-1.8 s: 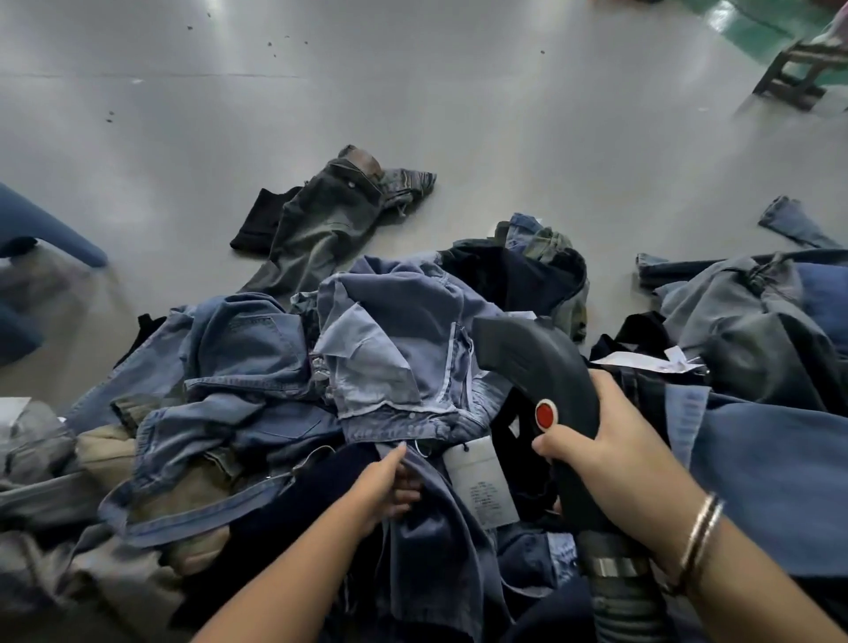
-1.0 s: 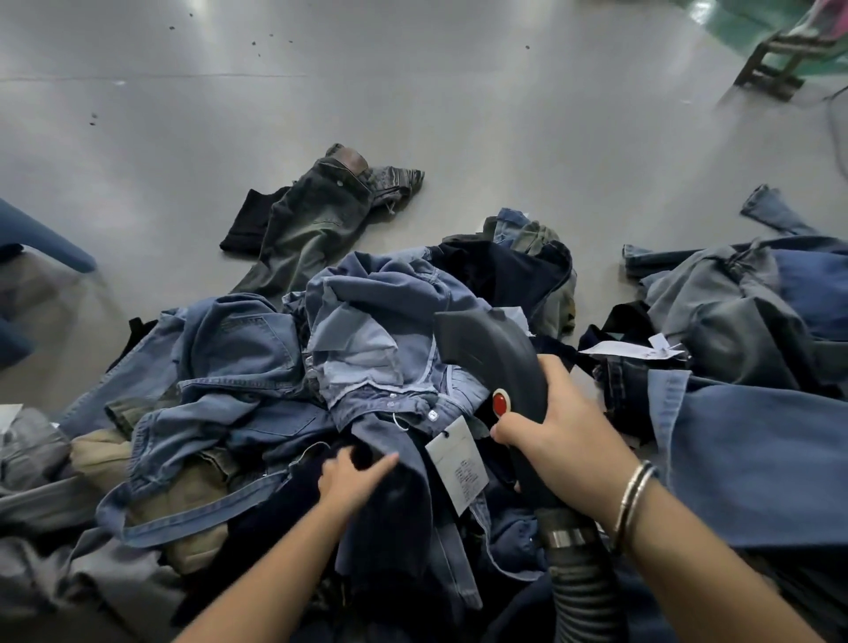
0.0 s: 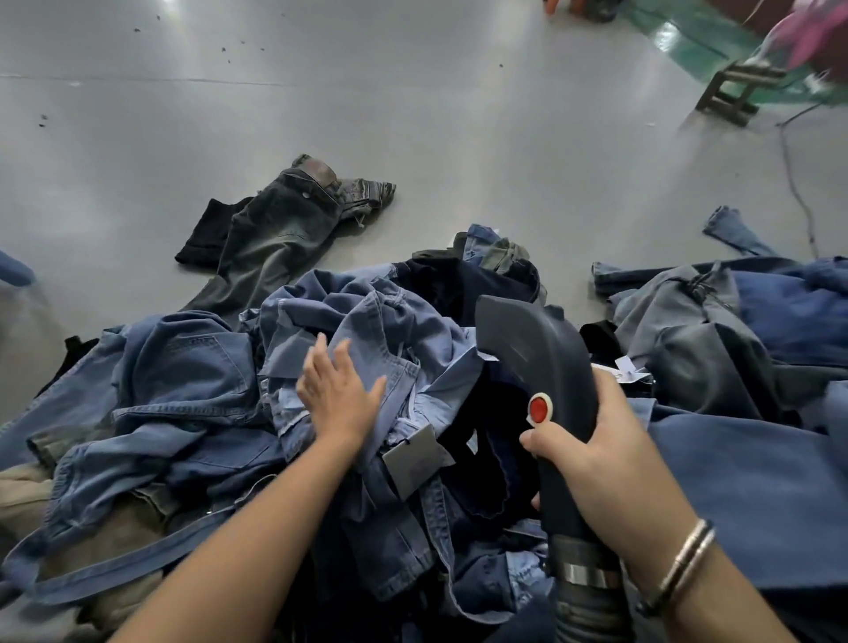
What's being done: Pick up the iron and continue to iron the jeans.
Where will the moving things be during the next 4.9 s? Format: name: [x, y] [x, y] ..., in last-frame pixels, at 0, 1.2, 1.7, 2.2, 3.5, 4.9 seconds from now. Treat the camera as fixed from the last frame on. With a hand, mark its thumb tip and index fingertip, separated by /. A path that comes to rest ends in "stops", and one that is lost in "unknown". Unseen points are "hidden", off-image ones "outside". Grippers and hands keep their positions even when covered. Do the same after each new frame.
black handheld iron with red button and hose: [554, 387] [507, 397] [450, 399] [486, 343] [476, 323] [487, 382]
light blue inside-out jeans: [374, 391] [362, 394] [336, 407] [333, 415] [338, 421] [339, 399]
left hand: [379, 379]/[343, 345] [320, 408]/[327, 414] [416, 485]/[412, 475] [304, 391]/[326, 416] [374, 431]/[401, 449] [363, 375]/[344, 330]
right hand: [519, 420]/[536, 382] [473, 421]/[493, 387] [408, 439]/[443, 385] [449, 402]/[454, 360] [440, 404]/[452, 351] [451, 426]/[468, 383]

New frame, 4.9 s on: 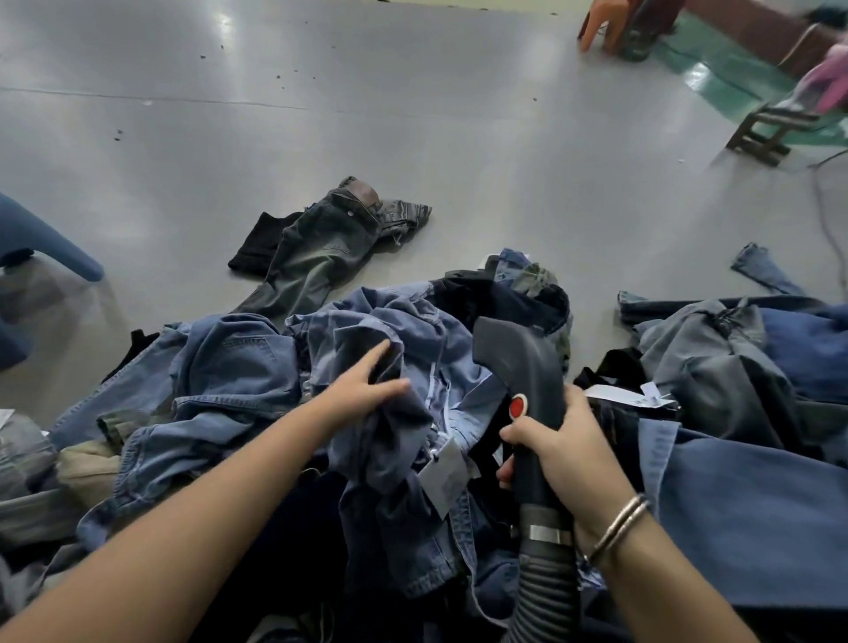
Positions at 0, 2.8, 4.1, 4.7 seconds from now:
black handheld iron with red button and hose: [533, 391] [548, 404] [506, 403] [485, 394]
light blue inside-out jeans: [398, 398] [697, 440] stops
dark navy jeans: [493, 302] [399, 406] [384, 396] [359, 385]
left hand: [410, 381]/[392, 340] [371, 500]/[376, 499] [333, 410]/[304, 417] [329, 351]/[330, 358]
right hand: [499, 428]/[515, 391] [512, 439]/[539, 400] [474, 442]/[492, 407] [460, 444]/[474, 393]

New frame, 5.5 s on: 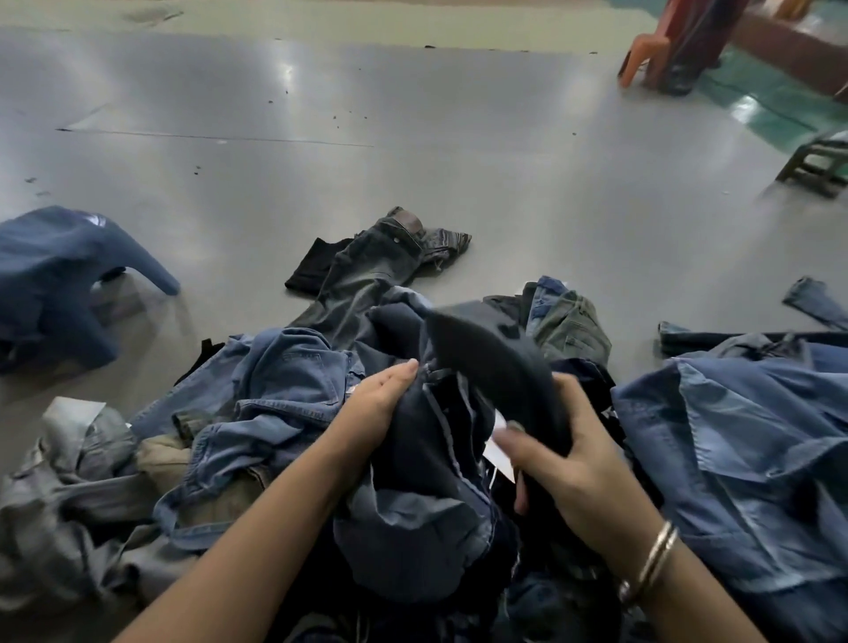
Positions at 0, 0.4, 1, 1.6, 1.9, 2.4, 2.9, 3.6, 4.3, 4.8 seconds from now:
black handheld iron with red button and hose: [514, 387] [492, 425] [519, 382] [545, 411] [538, 409] [569, 410] [563, 410] [617, 404] [582, 401] [583, 415]
dark navy jeans: [417, 457] [406, 466] [406, 464] [390, 478] [397, 472] [390, 495] [384, 507] [446, 416] [442, 417] [451, 432]
left hand: [412, 359]/[436, 365] [399, 358]/[421, 366] [390, 360]/[410, 369] [332, 470]/[331, 436] [362, 473]/[354, 450] [357, 422]/[352, 438] [328, 452]/[334, 460] [427, 498]/[444, 496] [428, 481]/[420, 470] [414, 377]/[415, 369]
right hand: [481, 433]/[507, 395] [475, 484]/[487, 435] [484, 411]/[511, 386] [514, 420]/[536, 408] [507, 423]/[530, 410] [537, 416]/[562, 404] [535, 419]/[557, 407] [587, 413]/[604, 408] [551, 419]/[572, 406] [550, 440]/[571, 421]

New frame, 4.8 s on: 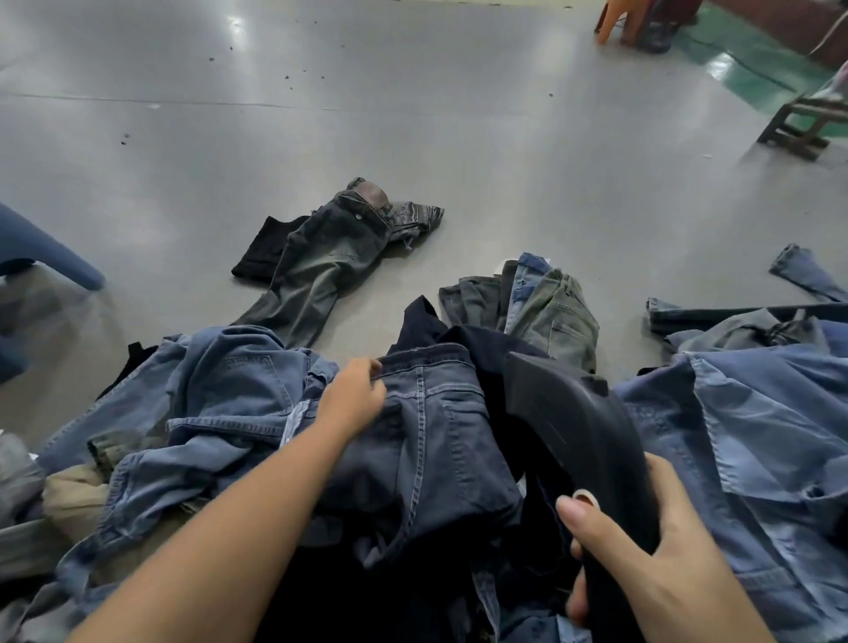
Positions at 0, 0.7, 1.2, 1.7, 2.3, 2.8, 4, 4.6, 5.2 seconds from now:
black handheld iron with red button and hose: [596, 457] [597, 455] [537, 552] [591, 448] [593, 456] [580, 455] [545, 566] [475, 562] [623, 442]
dark navy jeans: [424, 444] [413, 477] [433, 536] [421, 537] [430, 534] [397, 483] [391, 407] [416, 391] [412, 431]
left hand: [378, 381]/[380, 371] [373, 376]/[391, 385] [367, 401]/[429, 414] [311, 495]/[336, 474] [417, 504]/[417, 491] [366, 446]/[335, 469] [320, 343]/[344, 346] [343, 345]/[407, 351] [353, 351]/[420, 375]
right hand: [552, 497]/[578, 463] [555, 491]/[588, 462] [490, 626]/[524, 553] [554, 451]/[582, 431] [554, 460]/[585, 448] [540, 462]/[569, 451] outside/[539, 577] outside/[469, 572] [581, 476]/[600, 440]

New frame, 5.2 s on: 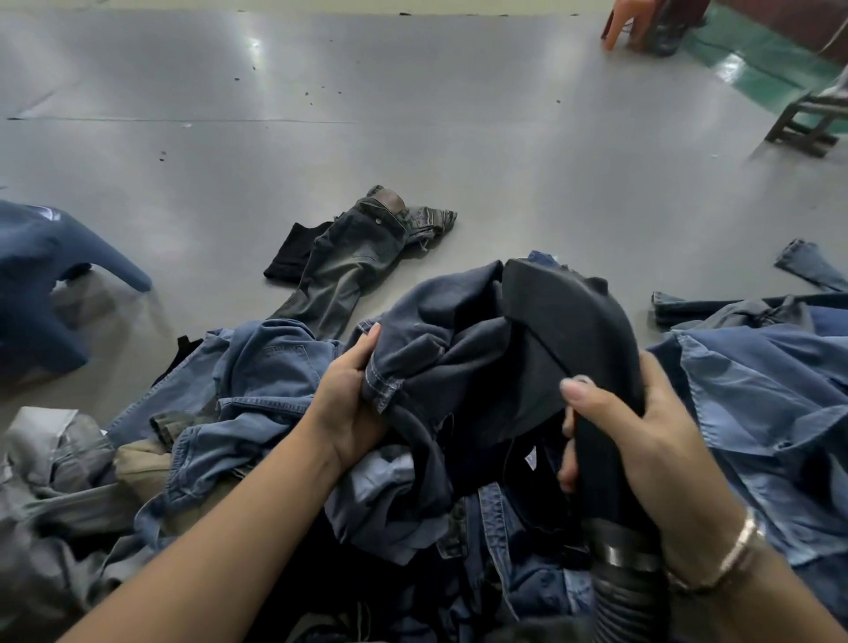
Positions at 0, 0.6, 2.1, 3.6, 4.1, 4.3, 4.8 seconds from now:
black handheld iron with red button and hose: [592, 365] [598, 364] [563, 390] [560, 407] [576, 396] [561, 403] [537, 404]
dark navy jeans: [437, 384] [436, 388] [402, 421] [387, 468] [386, 460] [384, 460] [376, 457]
left hand: [390, 321]/[443, 340] [363, 316]/[415, 331] [404, 481]/[417, 450] [423, 519]/[404, 476] [407, 538]/[420, 502] [402, 464]/[386, 462] [409, 526]/[381, 470]
right hand: [562, 386]/[579, 369] [562, 377]/[590, 374] [545, 438]/[557, 401] [528, 434]/[553, 415] [541, 419]/[571, 403] [531, 429]/[554, 409] [507, 428]/[531, 408]

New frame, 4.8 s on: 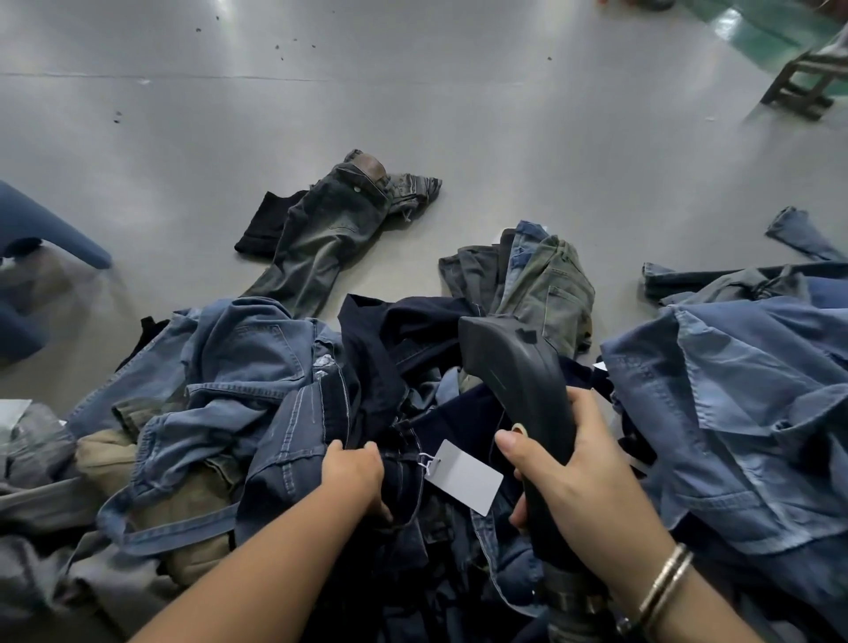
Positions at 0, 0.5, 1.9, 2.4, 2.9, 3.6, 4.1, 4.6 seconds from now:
black handheld iron with red button and hose: [530, 398] [512, 354] [618, 343] [597, 308] [539, 292] [464, 328] [615, 362] [491, 423]
dark navy jeans: [358, 444] [398, 407] [438, 369] [361, 372] [369, 348] [373, 383] [343, 401] [326, 417]
left hand: [393, 516]/[364, 457] [438, 417]/[413, 407] [346, 402]/[379, 353] [271, 327]/[325, 290] [293, 304]/[333, 284] [393, 328]/[432, 330] [336, 359]/[345, 345] [365, 415]/[353, 382]
right hand: [496, 426]/[523, 402] [457, 411]/[477, 381] [565, 378]/[583, 362] [522, 366]/[544, 333] [465, 350]/[478, 325] [425, 403]/[446, 354] [674, 428]/[580, 453] [509, 526]/[512, 510]

